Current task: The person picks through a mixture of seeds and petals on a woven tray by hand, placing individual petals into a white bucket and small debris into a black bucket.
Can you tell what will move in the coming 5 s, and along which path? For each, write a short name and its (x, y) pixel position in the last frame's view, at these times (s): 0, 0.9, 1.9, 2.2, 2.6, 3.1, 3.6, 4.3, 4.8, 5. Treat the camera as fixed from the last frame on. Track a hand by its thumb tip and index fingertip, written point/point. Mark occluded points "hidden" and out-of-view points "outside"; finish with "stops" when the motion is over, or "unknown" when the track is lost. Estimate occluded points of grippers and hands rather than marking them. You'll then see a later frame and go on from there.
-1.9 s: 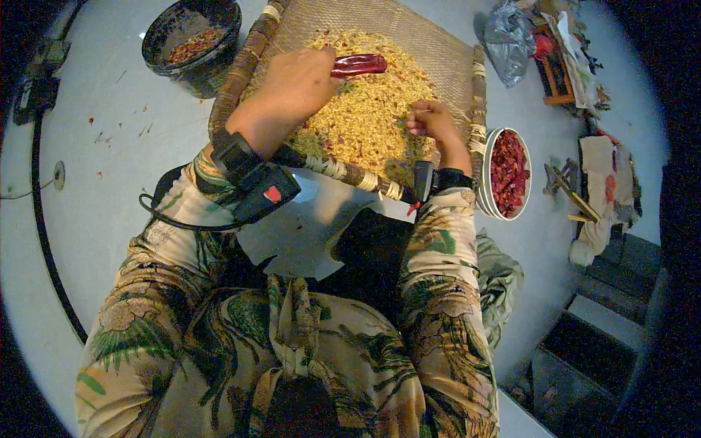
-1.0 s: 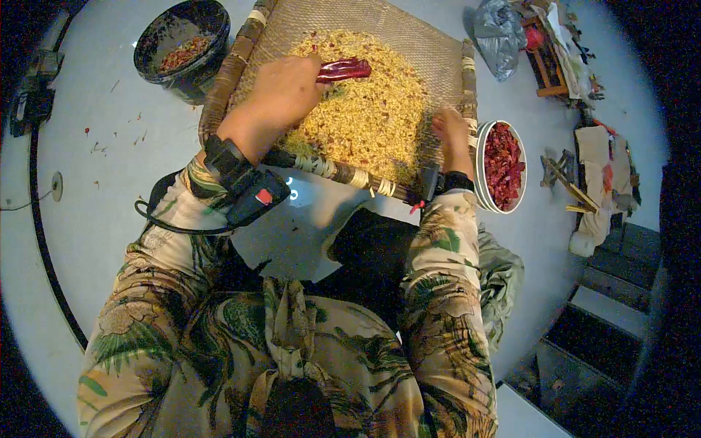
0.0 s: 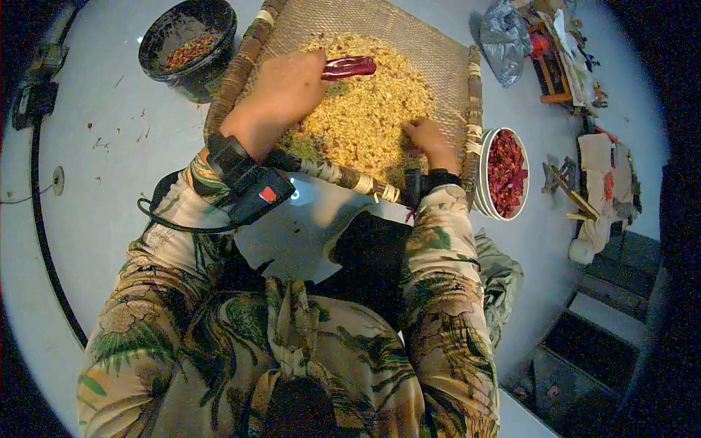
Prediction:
right hand: (404, 124)/(412, 131) (387, 117)/(389, 124) (397, 105)/(397, 109) (398, 101)/(399, 98) (387, 92)/(387, 92) (386, 125)/(392, 127) (395, 118)/(397, 124) (391, 144)/(390, 147) (408, 110)/(404, 112) (476, 114)/(470, 112)

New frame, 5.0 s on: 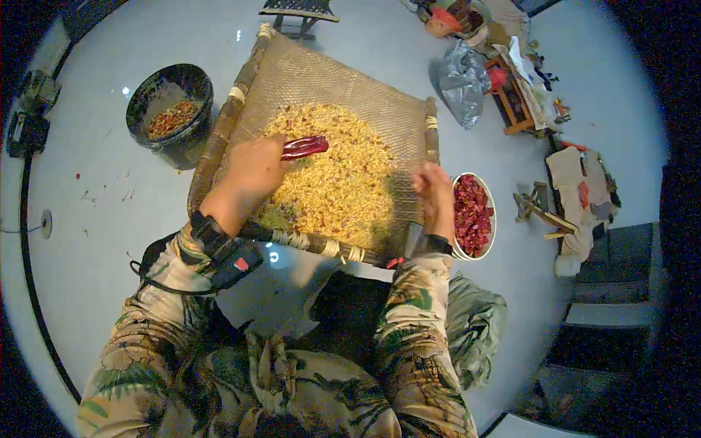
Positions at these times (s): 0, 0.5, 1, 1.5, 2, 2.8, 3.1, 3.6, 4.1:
large dried red chili pepper: (303, 148) (307, 155) (302, 161) (303, 151) (300, 154) (300, 148) (302, 152) (312, 160) (312, 162)
left hand: (287, 161)/(279, 149) (291, 168)/(281, 157) (287, 173)/(279, 165) (283, 165)/(278, 155) (283, 166)/(274, 158) (289, 163)/(279, 152) (287, 161)/(276, 155) (299, 169)/(290, 163) (300, 170)/(290, 163)
right hand: (429, 169)/(423, 169) (456, 179)/(449, 172) (389, 159)/(404, 155) (314, 155)/(330, 142) (329, 183)/(335, 162) (364, 167)/(362, 161) (377, 169)/(378, 166) (355, 192)/(365, 185) (357, 193)/(363, 193)

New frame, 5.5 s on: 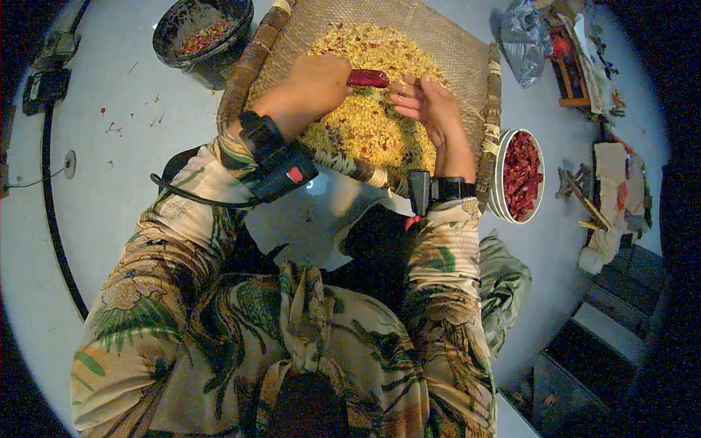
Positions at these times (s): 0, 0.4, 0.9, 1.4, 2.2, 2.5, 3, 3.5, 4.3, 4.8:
large dried red chili pepper: (365, 79) (354, 79) (334, 115) stops
left hand: (348, 90)/(336, 79) (351, 87)/(336, 74) (341, 86)/(330, 80) (346, 90)/(331, 83) (344, 85)/(333, 80) (345, 85)/(335, 81) (361, 79)/(350, 78) (372, 56)/(384, 84) (350, 36)/(356, 40) (349, 31)/(355, 36)
right hand: (423, 77)/(406, 80) (414, 84)/(404, 82) (400, 95)/(399, 94) (379, 97)/(382, 96) (384, 93)/(391, 96) (396, 83)/(392, 90) (391, 84)/(392, 84) (393, 71)/(383, 69) (399, 94)/(412, 87) (402, 103)/(401, 89)

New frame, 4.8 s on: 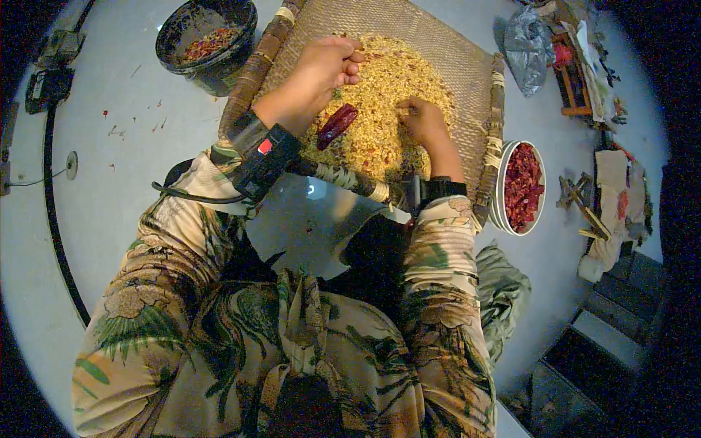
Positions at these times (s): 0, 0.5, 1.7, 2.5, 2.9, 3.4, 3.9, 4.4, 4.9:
left hand: (354, 45)/(360, 50) (356, 47)/(362, 55) (367, 60)/(371, 69) (321, 29)/(327, 34) outside (312, 15)/(339, 27) (341, 36)/(357, 46) stops
right hand: (405, 116)/(405, 102) (442, 103)/(444, 94) (422, 92)/(416, 97) (425, 77)/(415, 74) (429, 76)/(421, 75) (450, 100)/(451, 102) (402, 82)/(417, 80) (351, 80)/(352, 66) (426, 112)/(435, 103)

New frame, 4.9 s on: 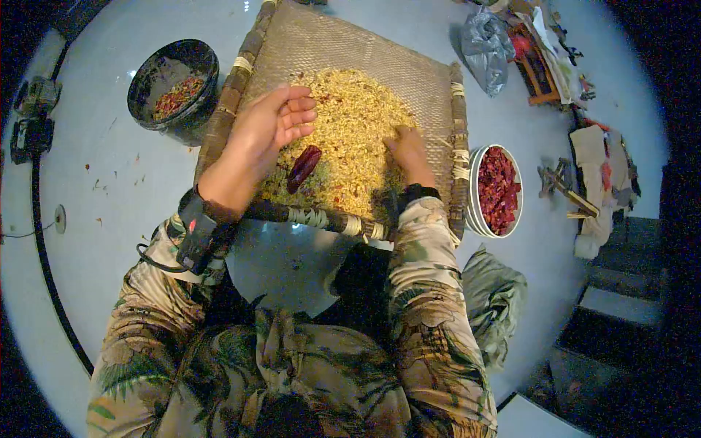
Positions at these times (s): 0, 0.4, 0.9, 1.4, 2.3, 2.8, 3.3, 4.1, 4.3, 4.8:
left hand: (286, 87)/(306, 93) (291, 91)/(311, 98) (287, 84)/(308, 92) (286, 86)/(309, 93) (293, 90)/(315, 98) (290, 87)/(313, 94) (292, 91)/(315, 98) (266, 67)/(290, 72) stops
right hand: (388, 139)/(396, 128) (362, 149)/(367, 133) (376, 139)/(377, 123) (391, 149)/(404, 135) (333, 155)/(332, 145) (384, 129)/(386, 119) (294, 130)/(282, 128) (359, 100)/(363, 93) (303, 109)/(301, 100) (316, 104)/(322, 89)

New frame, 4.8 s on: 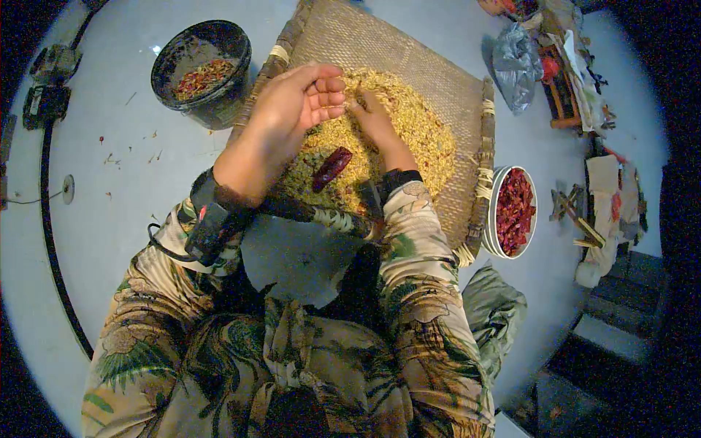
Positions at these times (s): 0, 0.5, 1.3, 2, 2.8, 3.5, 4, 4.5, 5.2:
left hand: (316, 64)/(337, 73) (316, 68)/(338, 76) (308, 74)/(330, 80) (307, 73)/(331, 81) (317, 72)/(336, 77) (320, 75)/(339, 79) (318, 79)/(338, 83) (344, 93)/(345, 90) (343, 85)/(340, 99)
right hand: (352, 104)/(358, 90) (405, 110)/(405, 106) (349, 185)/(350, 194) (386, 151)/(384, 148) (353, 134)/(353, 124) (358, 128)/(363, 128) (367, 129)/(366, 129) (367, 118)/(364, 120) (352, 156)/(353, 152)

